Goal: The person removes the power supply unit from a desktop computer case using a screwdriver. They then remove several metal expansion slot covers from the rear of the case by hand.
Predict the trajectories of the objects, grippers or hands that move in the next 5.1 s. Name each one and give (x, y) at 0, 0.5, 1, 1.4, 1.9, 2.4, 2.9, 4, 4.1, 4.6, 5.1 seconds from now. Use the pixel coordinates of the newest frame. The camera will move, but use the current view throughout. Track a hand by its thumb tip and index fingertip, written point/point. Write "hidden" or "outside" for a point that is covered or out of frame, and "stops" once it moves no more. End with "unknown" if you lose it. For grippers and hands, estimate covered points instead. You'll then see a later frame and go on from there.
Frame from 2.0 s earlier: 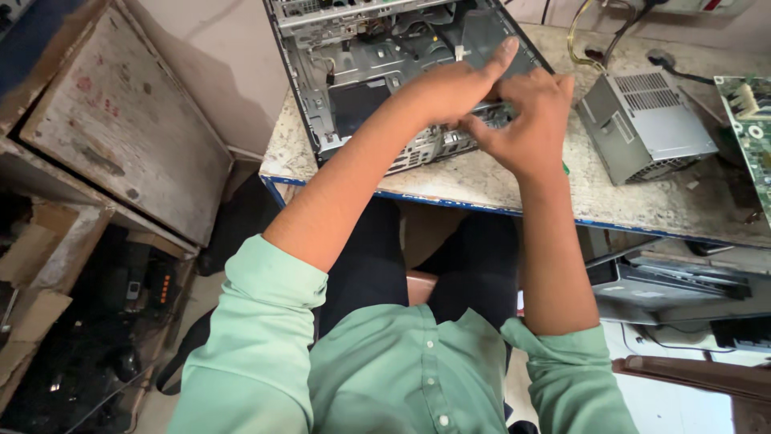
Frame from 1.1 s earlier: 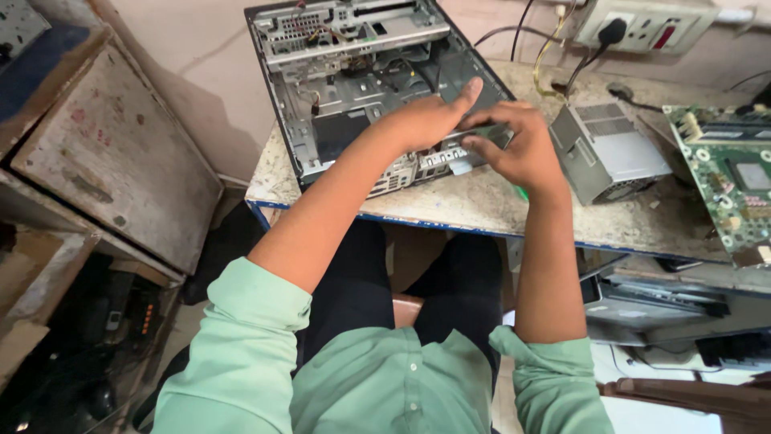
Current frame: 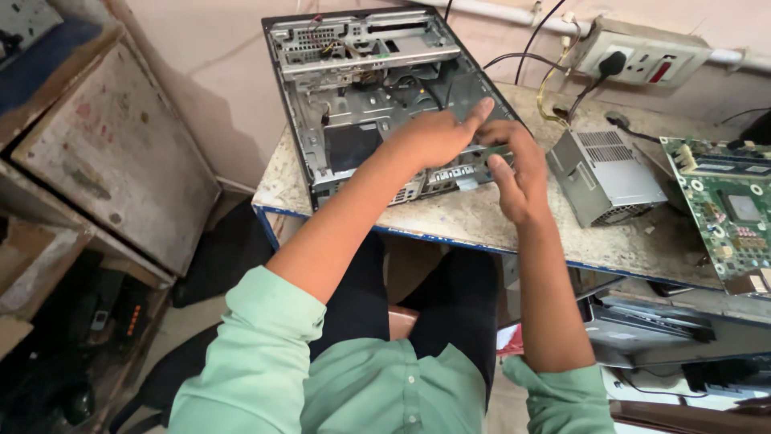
metal expansion slot cover: hidden hidden hidden hidden hidden hidden hidden hidden hidden (546, 143) (527, 149)
left hand: (485, 104)/(456, 142) (460, 135)/(454, 144) (489, 145)/(472, 148) (502, 133)/(478, 130) (468, 52)/(464, 93) (482, 107)/(447, 137) (457, 116)/(456, 140) (471, 105)/(457, 137) (467, 113)/(460, 113) (462, 114)/(446, 130) (458, 128)/(445, 129)
right hand: (488, 157)/(485, 138) (518, 156)/(507, 136) (521, 154)/(506, 139) (505, 157)/(505, 141) (510, 159)/(501, 145) (517, 159)/(499, 149) (465, 175)/(486, 156) (450, 174)/(462, 162) (451, 172)/(463, 161) (531, 142)/(533, 143) (536, 171)/(543, 191)

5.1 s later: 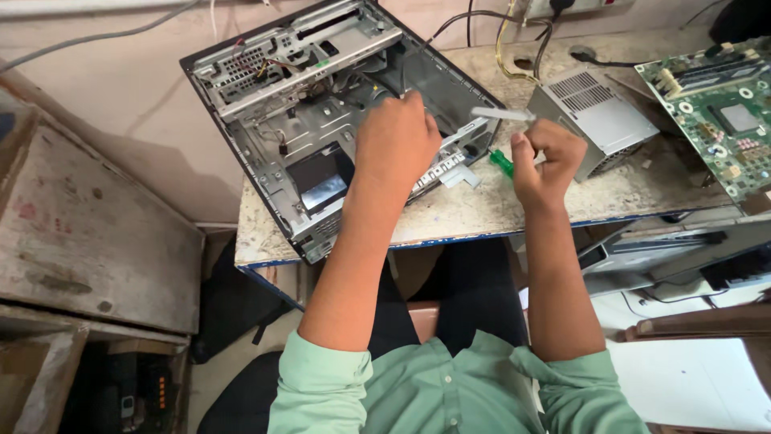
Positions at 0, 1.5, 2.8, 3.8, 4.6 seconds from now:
metal expansion slot cover: (502, 115) (486, 176) hidden (512, 176) (523, 163)
metal expansion slot cover: (470, 177) (470, 177) (470, 177) (470, 177) (490, 189)
left hand: (424, 114)/(411, 118) (364, 175)/(380, 163) (382, 147)/(401, 139) (478, 219)/(492, 199) (460, 215)/(464, 193)
right hand: (519, 135)/(531, 154) (479, 184)/(482, 167) (474, 158)/(471, 155) (529, 183)/(544, 166) (531, 184)/(540, 175)

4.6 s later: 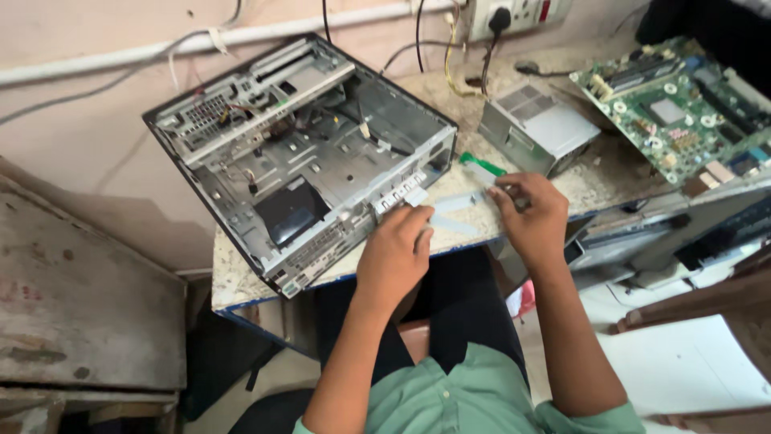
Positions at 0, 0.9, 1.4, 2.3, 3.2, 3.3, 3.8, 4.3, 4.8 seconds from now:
metal expansion slot cover: (483, 174) hidden hidden (497, 191) (461, 214) (460, 212) (456, 220) stops
metal expansion slot cover: (453, 225) (426, 228) (451, 225) (456, 227) (451, 232) stops
left hand: (430, 230)/(430, 209) (421, 235)/(423, 203) (432, 241)/(418, 222) (428, 224)/(422, 220) (446, 253)/(443, 228) (449, 258)/(448, 234) (444, 262)/(445, 242) (442, 259)/(449, 243) (434, 253)/(442, 241)
right hand: (493, 192)/(501, 183) (433, 239)/(441, 229) (478, 200)/(491, 198) (515, 187)/(491, 176) (465, 221)/(472, 211) (463, 224)/(468, 213) (471, 266)/(470, 243) (480, 257)/(469, 238) (477, 247)/(467, 231)

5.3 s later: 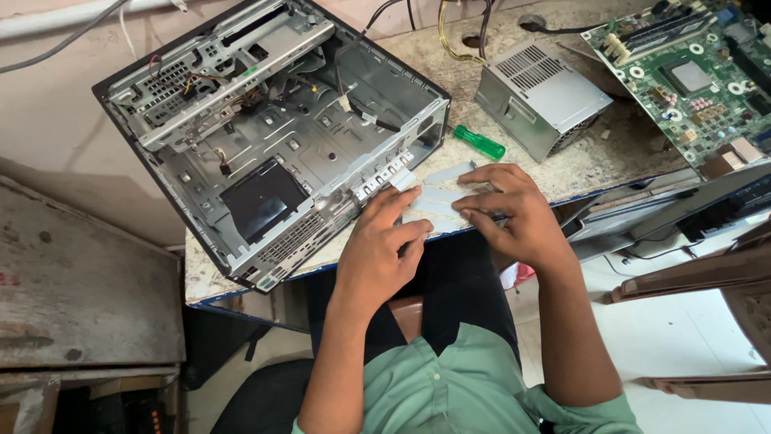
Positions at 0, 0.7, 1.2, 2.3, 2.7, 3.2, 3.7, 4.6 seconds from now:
left hand: (422, 237)/(428, 227) (415, 237)/(432, 218) (399, 227)/(405, 200) (430, 230)/(407, 201) (435, 231)/(406, 204) (424, 235)/(407, 203) (425, 226)/(407, 201) (409, 224)/(402, 198)
right hand: (468, 220)/(458, 207) (467, 221)/(455, 209) (482, 178)/(478, 150) (453, 204)/(449, 193) (451, 207)/(447, 195) (460, 247)/(456, 198) (460, 248)/(457, 217) (461, 248)/(462, 227)

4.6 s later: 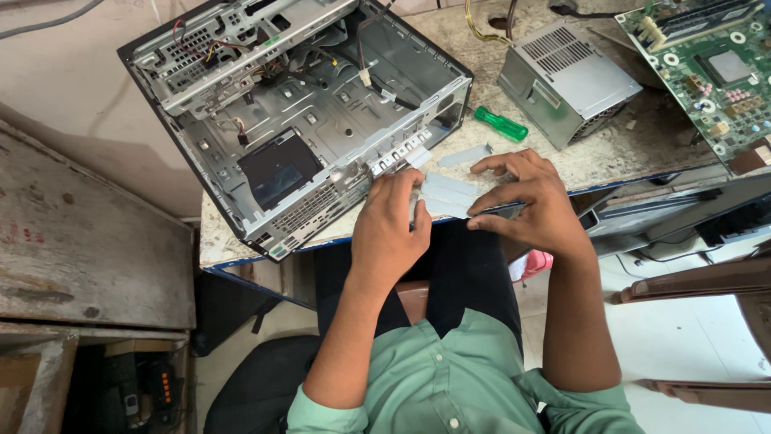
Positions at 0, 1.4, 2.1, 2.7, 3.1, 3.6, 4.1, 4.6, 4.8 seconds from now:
left hand: (422, 205)/(417, 178) (433, 210)/(419, 177) (436, 214)/(419, 169) stops

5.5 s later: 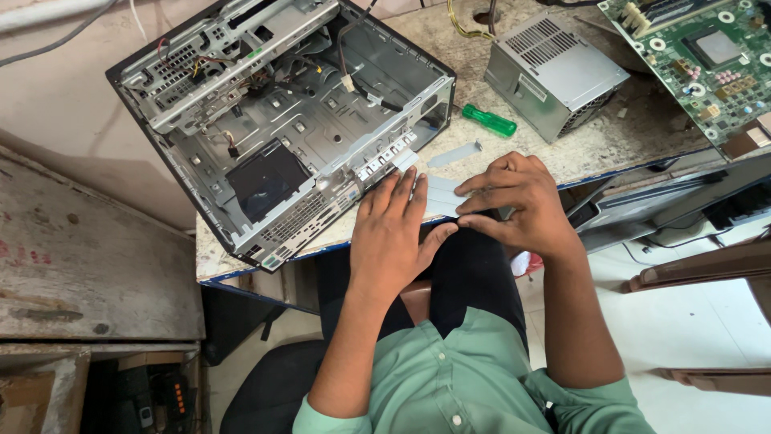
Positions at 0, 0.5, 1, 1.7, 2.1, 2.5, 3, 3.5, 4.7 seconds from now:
metal expansion slot cover: (454, 154) (454, 154) (454, 154) (466, 154) (482, 156) (458, 166) (450, 171) stops
right hand: (464, 227)/(462, 210) (464, 227)/(464, 211) (465, 229)/(465, 211) (456, 180)/(454, 161) (473, 173)/(479, 160) (483, 180)/(471, 166) (475, 183)/(464, 174) (478, 186)/(464, 173) (466, 199)/(465, 180)

